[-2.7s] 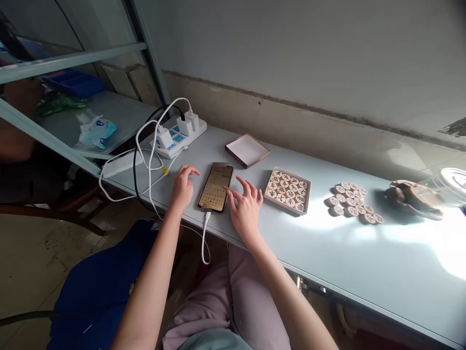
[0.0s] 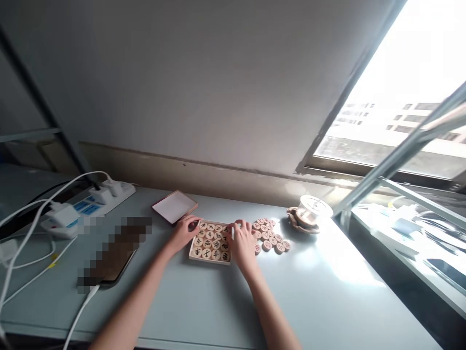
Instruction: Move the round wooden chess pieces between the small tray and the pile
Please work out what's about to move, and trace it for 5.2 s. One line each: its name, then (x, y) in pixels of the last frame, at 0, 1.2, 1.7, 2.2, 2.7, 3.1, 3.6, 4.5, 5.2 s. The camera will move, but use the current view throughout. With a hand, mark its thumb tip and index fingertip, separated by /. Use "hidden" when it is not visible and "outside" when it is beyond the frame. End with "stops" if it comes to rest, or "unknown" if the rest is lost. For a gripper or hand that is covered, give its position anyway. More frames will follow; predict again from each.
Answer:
round wooden chess piece: hidden (226, 233) (223, 232) (238, 234) (242, 228) hidden hidden hidden hidden
round wooden chess piece: (221, 242) (221, 242) (221, 242) (221, 242) (221, 242) (221, 242) (216, 243) (257, 237) (255, 239)
right hand: (228, 231)/(229, 229) (225, 231)/(226, 231) (228, 233)/(224, 231) (241, 228)/(241, 229) (246, 231)/(239, 223) (238, 227)/(234, 221) (218, 239)/(217, 237) (254, 233)/(251, 230) (214, 244)/(215, 245)

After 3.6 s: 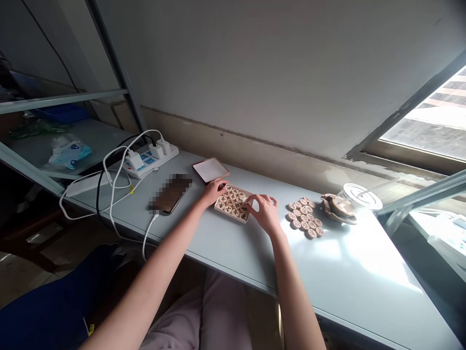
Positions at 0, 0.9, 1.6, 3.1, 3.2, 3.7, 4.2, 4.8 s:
round wooden chess piece: (246, 205) (285, 209) (285, 210) hidden hidden hidden hidden hidden
round wooden chess piece: (243, 216) (243, 216) (243, 216) (252, 208) (261, 206) (281, 214) hidden hidden
left hand: (224, 187)/(230, 184) (225, 187)/(229, 184) (225, 187)/(229, 184) (225, 188)/(230, 184) (225, 188)/(229, 184) (213, 185)/(214, 176) (171, 198)/(170, 182) (165, 196)/(163, 181)
right hand: (248, 203)/(247, 201) (283, 206)/(279, 203) (245, 206)/(244, 207) (251, 206)/(252, 207) (261, 204)/(260, 205) (288, 212)/(283, 207) (275, 204)/(272, 203) (271, 203)/(270, 207)

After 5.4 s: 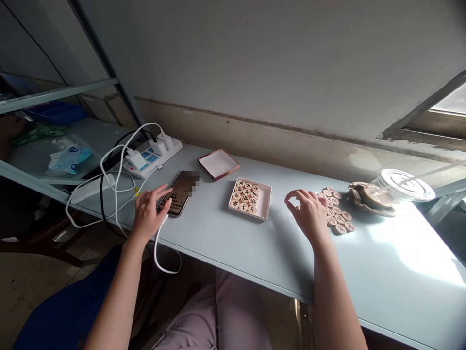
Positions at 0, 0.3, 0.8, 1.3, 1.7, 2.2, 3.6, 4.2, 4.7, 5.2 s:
round wooden chess piece: (256, 190) (256, 190) (256, 190) (256, 190) (256, 190) (256, 190) (256, 190) (256, 190) (258, 190) (288, 203)
left hand: (170, 200)/(168, 186) (173, 208)/(151, 188) (161, 225)/(154, 209) (175, 213)/(172, 197) (166, 224)/(165, 210) (172, 222)/(170, 207) (174, 196)/(177, 186) (169, 212)/(168, 194) (241, 183)/(244, 177) (234, 187)/(239, 181)
right hand: (289, 199)/(288, 201) (288, 199)/(286, 202) (287, 201)/(285, 202) (287, 200)/(284, 201) (287, 200)/(283, 200) (286, 202)/(284, 203) (285, 201)/(280, 201) (284, 201)/(278, 200) (261, 191)/(254, 186) (289, 206)/(286, 198)

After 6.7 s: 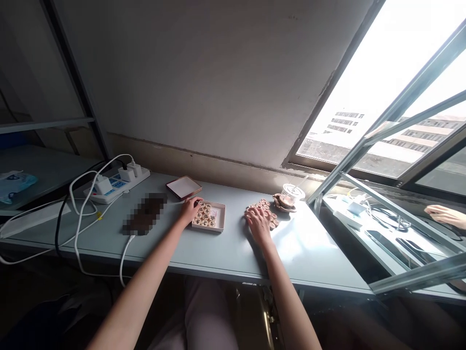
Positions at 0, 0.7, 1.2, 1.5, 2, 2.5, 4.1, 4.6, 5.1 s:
round wooden chess piece: (213, 219) (214, 219) (237, 215) (255, 221) hidden hidden hidden hidden hidden
round wooden chess piece: (211, 225) (211, 225) (211, 225) (211, 225) (214, 224) (249, 223) hidden hidden hidden
round wooden chess piece: (208, 206) (208, 206) (208, 206) (208, 206) (208, 206) (208, 206) (208, 206) (212, 210) (235, 213)
right hand: (250, 217)/(245, 214) (217, 220)/(210, 218) (235, 218)/(235, 210) (253, 221)/(250, 217) (214, 226)/(209, 224) (250, 226)/(247, 223) (213, 231)/(204, 229) (215, 209)/(214, 206) (237, 216)/(234, 210)

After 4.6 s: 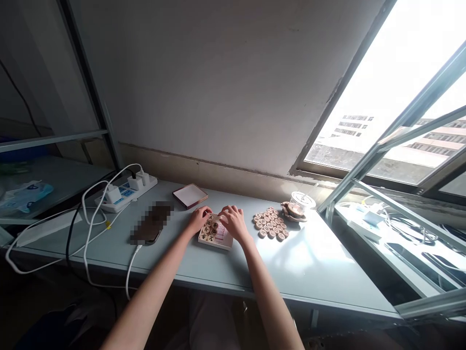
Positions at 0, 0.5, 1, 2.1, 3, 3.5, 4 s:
round wooden chess piece: (218, 219) (242, 222) hidden hidden hidden hidden hidden
round wooden chess piece: (214, 226) (214, 226) (214, 226) (241, 224) hidden hidden hidden
round wooden chess piece: (212, 232) (212, 232) (212, 232) (212, 232) (251, 223) (257, 224) hidden
right hand: (222, 218)/(220, 215) (244, 225)/(241, 219) (235, 225)/(230, 219) (246, 226)/(245, 222) (249, 226)/(245, 221) (254, 225)/(252, 225) (217, 236)/(216, 230)

